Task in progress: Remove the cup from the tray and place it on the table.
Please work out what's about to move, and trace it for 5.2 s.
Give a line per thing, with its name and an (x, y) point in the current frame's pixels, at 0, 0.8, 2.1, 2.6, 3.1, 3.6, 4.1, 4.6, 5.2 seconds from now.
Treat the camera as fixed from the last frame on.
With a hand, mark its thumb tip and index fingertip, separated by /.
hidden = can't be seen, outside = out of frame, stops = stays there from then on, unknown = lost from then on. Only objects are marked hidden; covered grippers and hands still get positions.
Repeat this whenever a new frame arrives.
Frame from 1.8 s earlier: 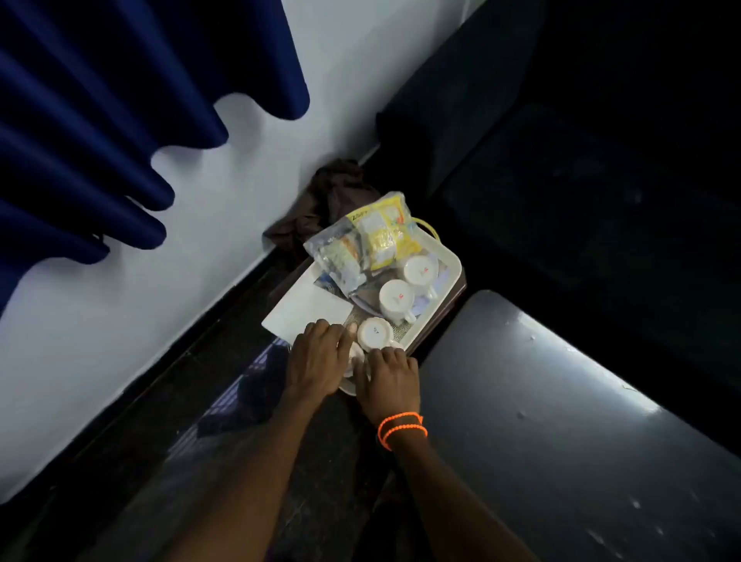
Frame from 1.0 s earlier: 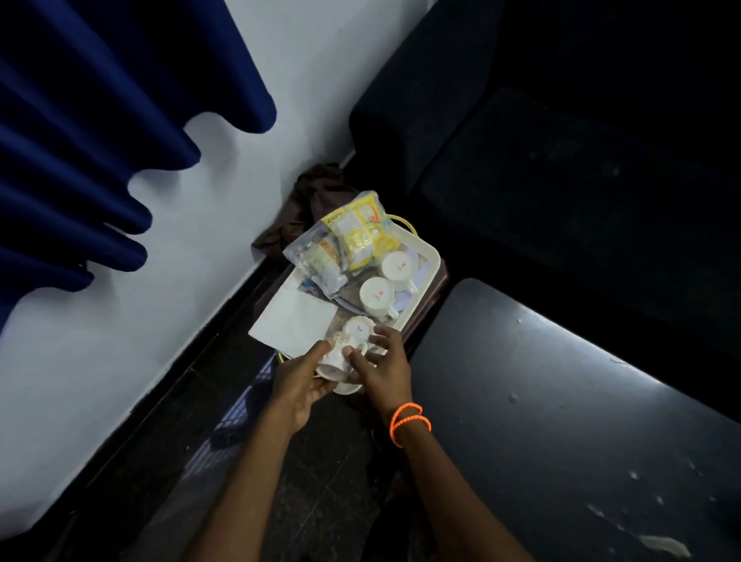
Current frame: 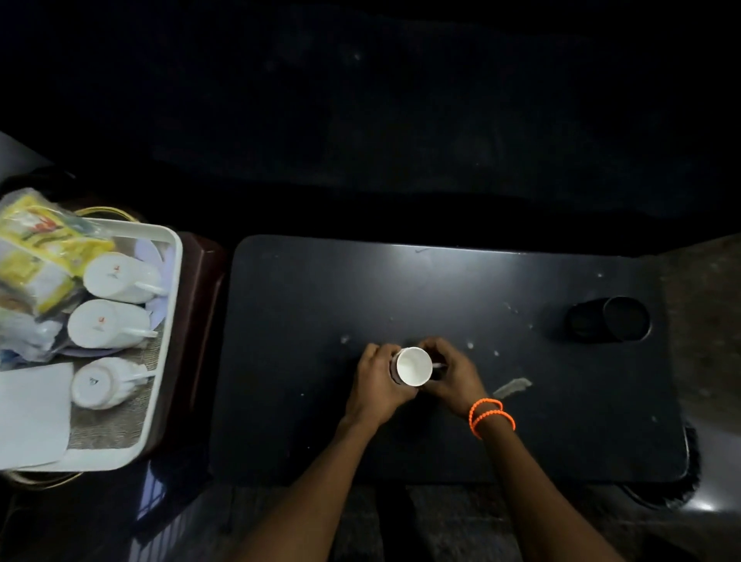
white patterned cup: (105, 384) (105, 384) (314, 361) (372, 363) stops
plain white cup: (108, 324) (108, 324) (108, 324) (108, 324) (108, 324) (105, 323) (171, 330) (326, 391) (342, 391)
left hand: (416, 390)/(401, 356) (181, 356)/(152, 342) (323, 390)/(306, 351) (394, 377)/(360, 360) (271, 379)/(270, 339) (64, 302)/(86, 316) (155, 334)/(173, 318) (314, 418)/(320, 368) (323, 416)/(330, 367)
right hand: (419, 385)/(419, 356) (239, 357)/(224, 332) (324, 374)/(327, 328) (395, 354)/(366, 329) (311, 321)/(299, 301) (133, 344)/(130, 309) (165, 354)/(182, 339) (320, 420)/(339, 384) (346, 424)/(378, 399)

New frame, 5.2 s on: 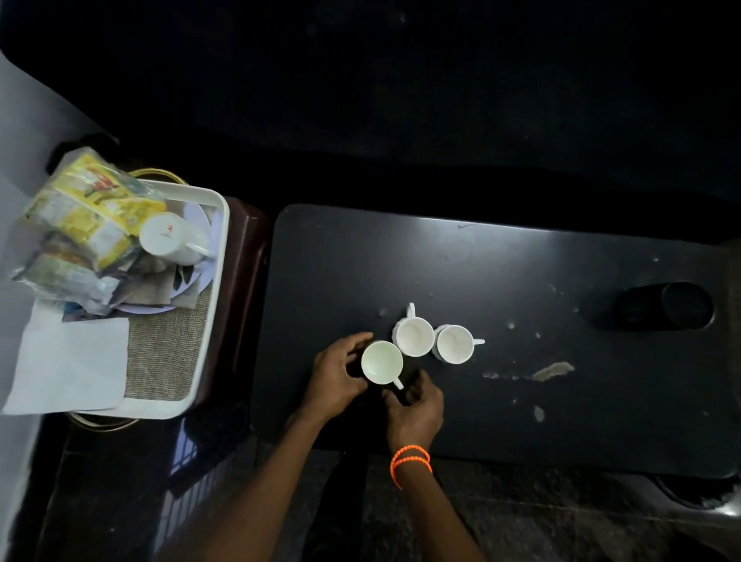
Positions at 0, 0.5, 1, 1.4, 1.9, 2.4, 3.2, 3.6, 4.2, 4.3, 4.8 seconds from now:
plain white cup: (381, 362) (390, 359) (390, 359) (390, 359) (390, 359) (388, 360) (382, 366) (380, 403) (376, 408) (381, 405) (381, 405)
plain white cup: (174, 238) (174, 238) (163, 253) (266, 250) (440, 382) (426, 381) stops
left hand: (362, 385)/(370, 338) (193, 281)/(184, 264) (135, 225)/(166, 237) (252, 266)/(250, 247) (400, 376)/(437, 344) (399, 370)/(382, 328) (391, 392)/(371, 348) (374, 430)/(380, 377) (376, 440)/(367, 378) (379, 424)/(362, 369) (418, 396)/(415, 366)
right hand: (382, 394)/(414, 373) (236, 327)/(245, 327) (169, 240)/(177, 239) (250, 287)/(269, 256) (410, 395)/(451, 372) (402, 386)/(435, 380) (384, 431)/(400, 395) (387, 433)/(401, 399) (403, 440)/(403, 411) (424, 436)/(427, 411) (448, 395)/(441, 369)

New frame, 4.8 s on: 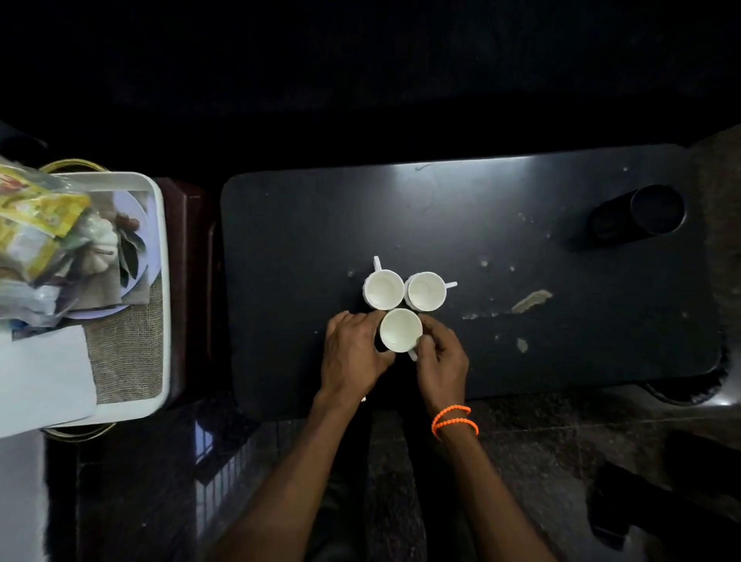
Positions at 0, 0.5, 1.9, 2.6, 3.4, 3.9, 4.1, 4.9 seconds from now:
white patterned cup: (426, 291) (426, 291) (449, 281) (446, 283) stops
white patterned cup: (383, 289) (383, 289) (383, 289) (383, 289) (348, 288) stops
plain white cup: (401, 330) (449, 361) (455, 357) stops
left hand: (395, 348)/(388, 320) (437, 383)/(442, 343) (456, 289)/(430, 280) (452, 304)/(431, 267) (358, 302)/(350, 280) (342, 345)/(341, 348) (342, 350)/(345, 355) (366, 315)/(338, 274)
right hand: (424, 342)/(414, 317) (475, 379)/(466, 359) (468, 267)/(448, 268) (476, 265)/(465, 257) (369, 262)/(365, 292) (379, 333)/(366, 340) (374, 349)/(360, 355) (423, 290)/(454, 273)

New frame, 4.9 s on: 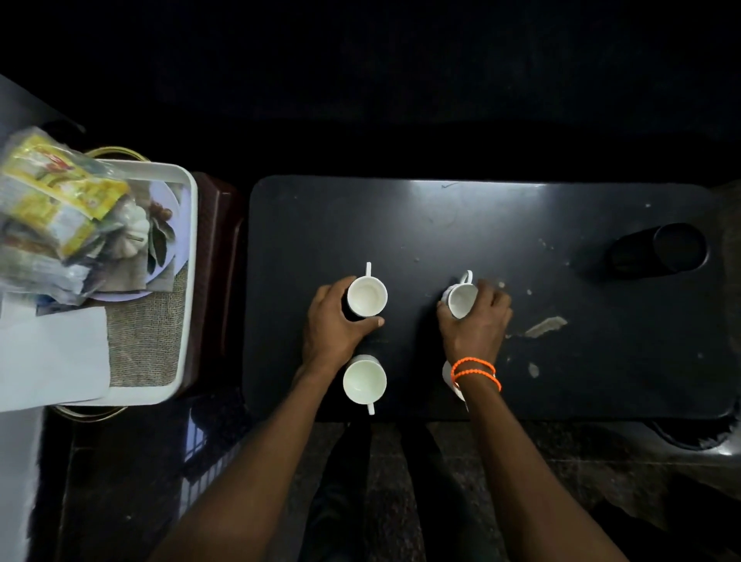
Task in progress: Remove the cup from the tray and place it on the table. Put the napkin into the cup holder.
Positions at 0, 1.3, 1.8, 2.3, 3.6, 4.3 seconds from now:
white paper napkin: (52, 357) (52, 357) (38, 382) (97, 320) (623, 269) (711, 243)
black mesh cup holder: (660, 250) (660, 250) (660, 250) (660, 250) (660, 250) (677, 244)
left hand: (383, 325)/(359, 281) (7, 391)/(7, 423) outside (18, 332)/(27, 314) (618, 277)/(655, 245) (692, 207)/(686, 237)
right hand: (441, 305)/(473, 291) (54, 333)/(38, 306) (19, 341)/(3, 299) (66, 314)/(71, 302) (639, 299)/(640, 275) (731, 244)/(727, 238)

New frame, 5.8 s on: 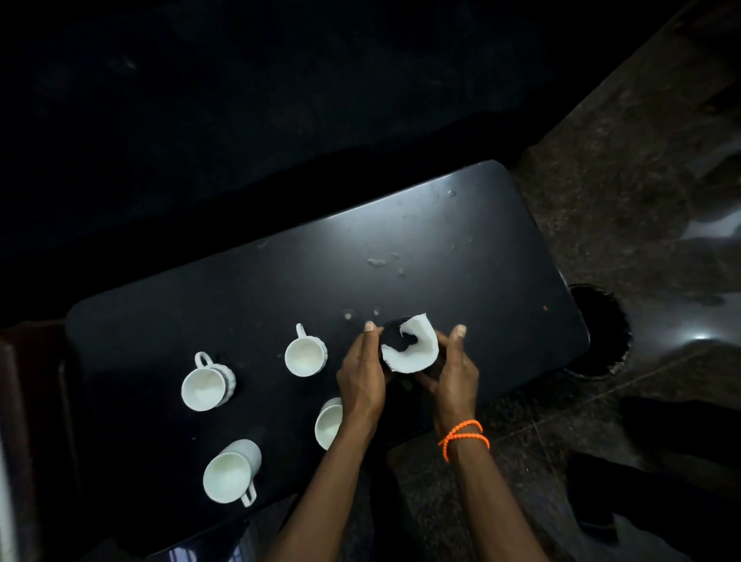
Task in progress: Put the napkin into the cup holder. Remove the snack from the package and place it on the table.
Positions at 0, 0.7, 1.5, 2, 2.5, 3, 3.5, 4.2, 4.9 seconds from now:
clear zip bag: outside outside outside outside outside outside (57, 389) (46, 377) (2, 394)
yellow snack packet: outside outside outside outside outside outside (40, 329) (25, 353) outside
left hand: (368, 322)/(389, 327) (337, 306)/(363, 313) outside outside outside outside outside outside outside
right hand: (457, 326)/(422, 331) (461, 288)/(443, 297) outside outside outside outside outside (27, 361)/(22, 351) (0, 374)/(27, 357)

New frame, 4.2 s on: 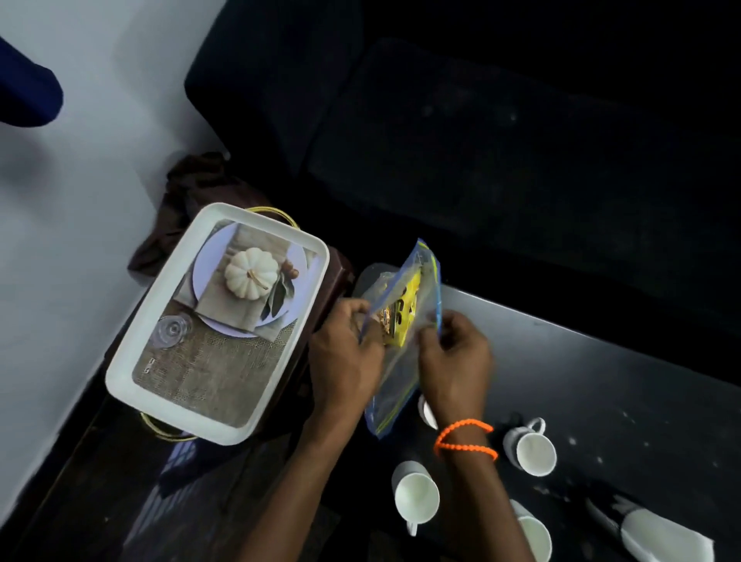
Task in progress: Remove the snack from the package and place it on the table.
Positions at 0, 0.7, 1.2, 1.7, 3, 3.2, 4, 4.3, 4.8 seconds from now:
clear zip bag: (402, 334) (383, 333) (371, 330) (345, 329) (388, 332) (348, 326) (366, 326) (361, 323) (373, 342)
green snack packet: hidden hidden hidden (354, 304) (454, 346) stops
yellow snack packet: (404, 308) (360, 289) (373, 301) hidden (364, 297) (337, 298) (464, 332) (424, 322) (403, 334)
orange and brown snack packet: hidden hidden hidden hidden hidden hidden (359, 355) (356, 357) (365, 319)
left hand: (373, 316)/(371, 309) (318, 308)/(322, 293) (310, 300)/(318, 286) (298, 297)/(306, 282) (320, 305)/(324, 291) (298, 302)/(295, 285) (309, 303)/(310, 287) (312, 301)/(316, 288) (311, 308)/(321, 327)
right hand: (427, 327)/(425, 316) (357, 298)/(367, 294) (329, 306)/(348, 288) (357, 302)/(357, 282) (371, 298)/(384, 293) (355, 309)/(352, 301) (465, 342)/(466, 334) (441, 332)/(469, 319) (343, 332)/(355, 321)

